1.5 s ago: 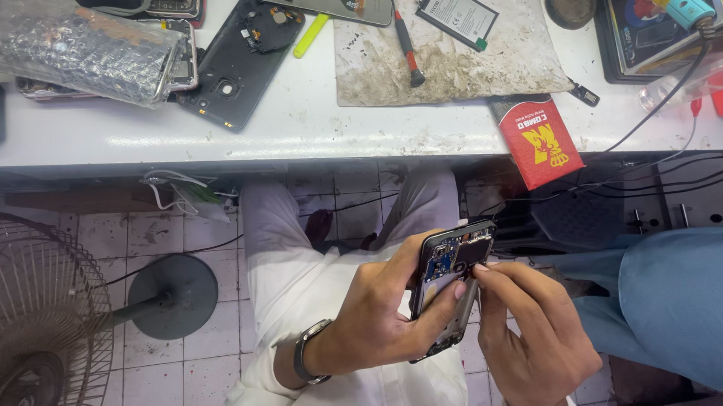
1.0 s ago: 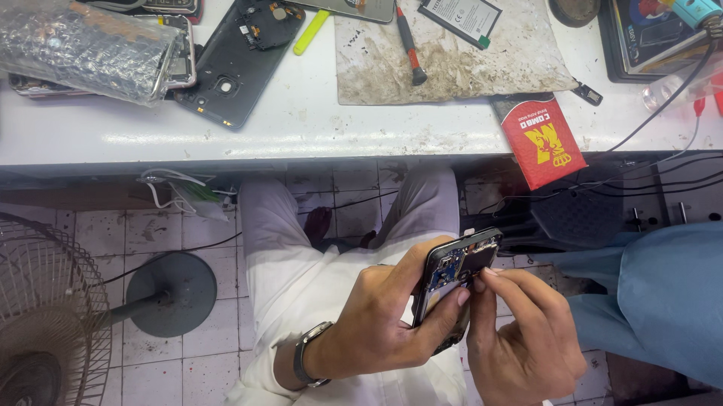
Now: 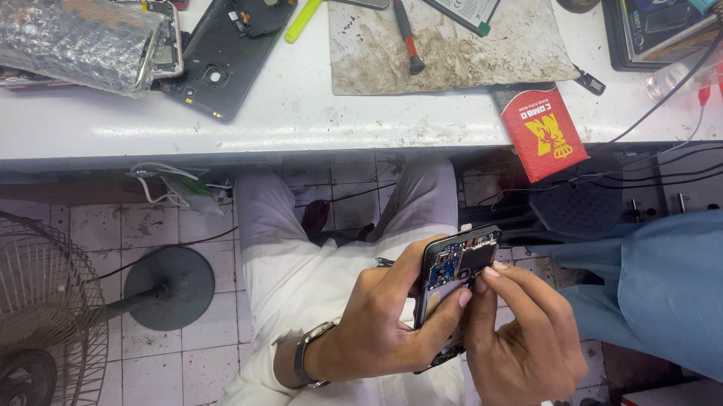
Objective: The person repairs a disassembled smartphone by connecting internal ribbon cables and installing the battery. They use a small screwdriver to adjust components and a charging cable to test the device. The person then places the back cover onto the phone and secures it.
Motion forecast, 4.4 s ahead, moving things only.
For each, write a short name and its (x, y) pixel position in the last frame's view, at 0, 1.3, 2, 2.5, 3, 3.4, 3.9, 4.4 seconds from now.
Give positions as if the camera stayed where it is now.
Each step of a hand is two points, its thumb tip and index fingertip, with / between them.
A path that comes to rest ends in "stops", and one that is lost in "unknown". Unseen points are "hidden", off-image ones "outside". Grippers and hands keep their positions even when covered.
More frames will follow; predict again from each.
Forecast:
disassembled smartphone: (455, 293) (448, 290) (454, 279) (452, 279) (451, 294) (453, 290) (453, 286) (457, 290)
left hand: (465, 299)/(455, 242) (457, 296)/(450, 242) (464, 293)/(457, 239) (460, 294)/(455, 247) (458, 311)/(457, 262) (460, 310)/(459, 262) (459, 303)/(459, 257) (463, 298)/(448, 271)
right hand: (479, 275)/(495, 272) (470, 277)/(474, 270) (487, 277)/(497, 263) (485, 273)/(499, 261) (485, 301)/(495, 275) (485, 296)/(497, 272) (484, 286)/(483, 262) (486, 300)/(498, 284)

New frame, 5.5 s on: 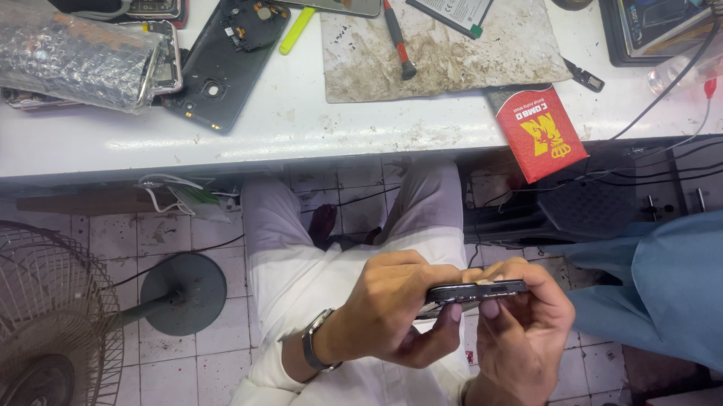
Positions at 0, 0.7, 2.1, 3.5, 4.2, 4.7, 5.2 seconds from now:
disassembled smartphone: (469, 295) (465, 297) (440, 290) (448, 304) (447, 301) (441, 280) (369, 188)
left hand: (455, 307)/(458, 278) (455, 308)/(455, 278) (466, 291)/(439, 270) (440, 268)/(444, 255) (436, 264)/(441, 249) (426, 241)/(430, 218) (271, 121)/(386, 83)
right hand: (485, 301)/(492, 288) (477, 308)/(484, 295) (468, 288)/(477, 264) (469, 294)/(464, 264) (466, 286)/(464, 261) (464, 290)/(476, 242) (493, 72)/(500, 50)

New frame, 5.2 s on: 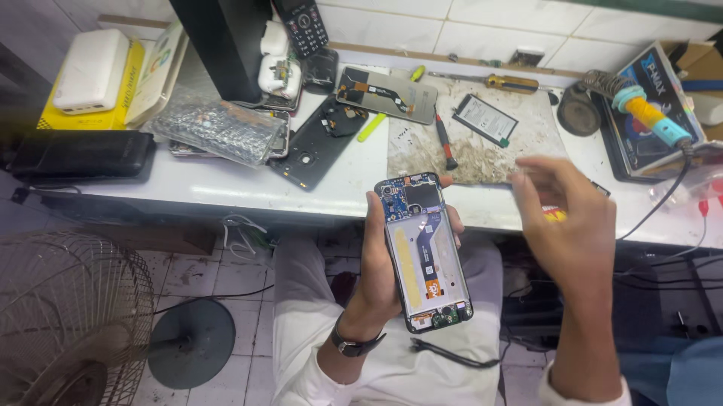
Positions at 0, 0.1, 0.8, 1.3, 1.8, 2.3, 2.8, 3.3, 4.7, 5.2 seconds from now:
disassembled smartphone: (424, 253) (425, 252) (415, 240) (423, 254) (423, 255) (419, 253) (419, 252) (421, 266) (429, 244) (426, 246)
phone battery with white label: (486, 120) (486, 120) (487, 229) (437, 270) (431, 270) (425, 272) (423, 264) (427, 280) (431, 248) (428, 249)
black multi-head charging cable: (452, 355) (452, 355) (452, 355) (452, 355) (452, 355) (452, 355) (452, 355) (452, 355) (502, 311) (501, 314)
left hand: (365, 195)/(445, 183) (367, 192)/(452, 185) (360, 199)/(427, 177) (365, 230)/(440, 194) (368, 239)/(453, 209) (379, 253)/(443, 207) (386, 260)/(436, 207) (365, 221)/(442, 202) (438, 242)/(447, 220) (438, 242)/(451, 223)
right hand: (520, 187)/(525, 173) (497, 126)/(507, 104) (499, 267)/(506, 226) (429, 298)/(442, 263) (424, 300)/(429, 268) (437, 315)/(439, 273) (439, 319)/(437, 275) (427, 341)/(458, 278) (497, 316)/(498, 304) (504, 317)/(494, 311)

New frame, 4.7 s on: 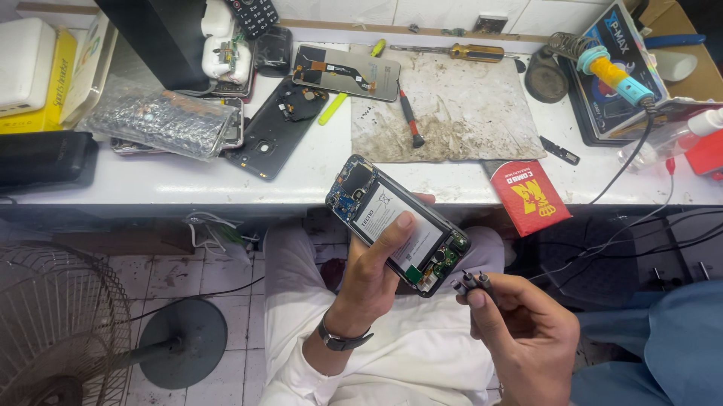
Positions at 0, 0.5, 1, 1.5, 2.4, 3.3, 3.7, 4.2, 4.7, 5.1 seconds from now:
disassembled smartphone: (398, 226) (395, 227) (389, 228) (376, 227) (384, 226) (390, 223) stops
phone battery with white label: (400, 229) (397, 231) (393, 231) (383, 234) (392, 234) (399, 232) stops
black multi-head charging cable: (477, 286) (475, 289) (457, 284) (447, 278) (452, 281) (457, 280) (459, 277) (460, 278) (457, 280) (466, 282)
left hand: (406, 222)/(415, 199) (406, 223)/(419, 201) (402, 224)/(412, 201) (398, 231)/(401, 206) (411, 233)/(415, 209) (419, 230)/(423, 209) (417, 227)/(417, 204) (421, 229)/(424, 209) (418, 227)/(418, 206) (422, 231)/(422, 213)
right hand: (473, 292)/(474, 279) (480, 292)/(470, 287) (458, 287)/(470, 267) (453, 288)/(462, 269) (456, 283)/(469, 275) (457, 284)/(467, 275) (456, 282)/(467, 273) (455, 284)/(463, 270) (455, 288)/(460, 272) (460, 290)/(465, 275)

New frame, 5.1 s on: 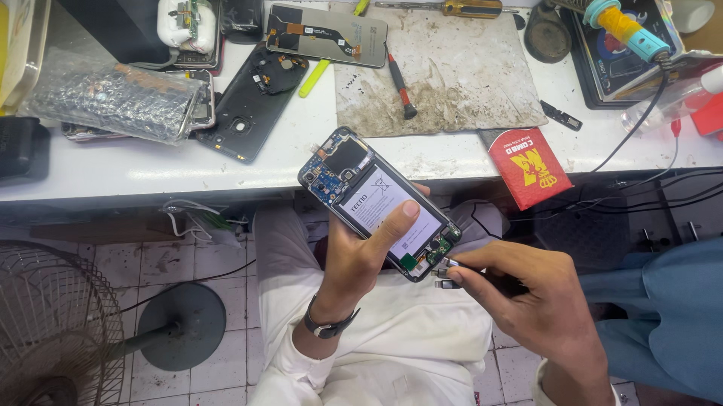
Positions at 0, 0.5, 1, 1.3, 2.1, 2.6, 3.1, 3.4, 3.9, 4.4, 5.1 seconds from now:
disassembled smartphone: (380, 203) (381, 205) (386, 210) (390, 211) (384, 213) (390, 215) (381, 211) (378, 213) (375, 212) stops
black multi-head charging cable: (461, 273) (462, 271) (462, 270) (463, 273) (475, 279) (467, 281) (470, 270) (468, 269) (459, 273) (457, 276) (485, 270)
left hand: (413, 210)/(413, 190) (411, 208)/(409, 186) (403, 204)/(408, 184) (406, 204)/(410, 186) (403, 209)/(408, 190) (401, 206)/(413, 191) (406, 228)/(405, 182) (409, 246)/(401, 185) (410, 254)/(396, 189) (413, 248)/(402, 194) (397, 224)/(407, 215)
right hand: (456, 271)/(461, 254) (452, 268)/(462, 254) (452, 271)/(461, 255) (453, 274)/(465, 253) (462, 284)/(467, 262) (456, 288)/(459, 260) (462, 273)/(469, 254) (459, 274)/(465, 255) (447, 276)/(460, 256) (444, 278)/(454, 255) (466, 269)/(474, 247)

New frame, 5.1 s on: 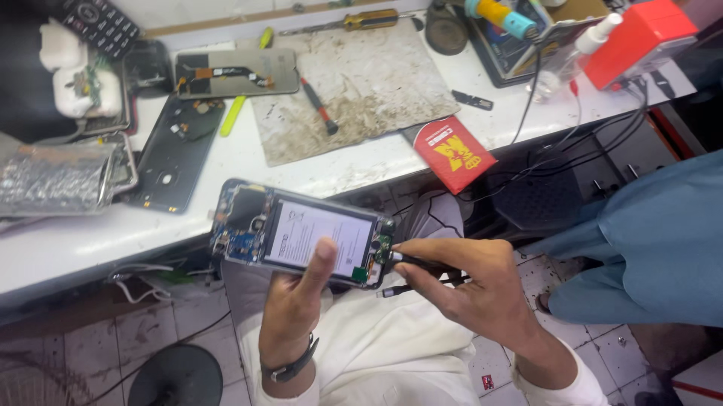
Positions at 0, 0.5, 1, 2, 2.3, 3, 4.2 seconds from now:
disassembled smartphone: (303, 235) (314, 233) (331, 236) (328, 240) (335, 243) (343, 254) (360, 245)
phone battery with white label: (319, 239) (338, 247) (352, 252) (342, 257) (348, 260) (354, 269) (371, 261)
black multi-head charging cable: (418, 266) (401, 263) (410, 294) (395, 317) (397, 328) (398, 319) (403, 317)
left hand: (329, 241)/(342, 230) (350, 234)/(346, 199) (345, 224)/(366, 213) (329, 222)/(368, 225) (339, 227)/(374, 225) (350, 238)/(362, 227) (384, 257)/(396, 220)
right hand: (400, 270)/(403, 247) (407, 277)/(407, 241) (421, 245)/(398, 240) (381, 284)/(372, 276) (387, 291)/(380, 284) (391, 292)/(385, 281) (399, 291)/(394, 281)

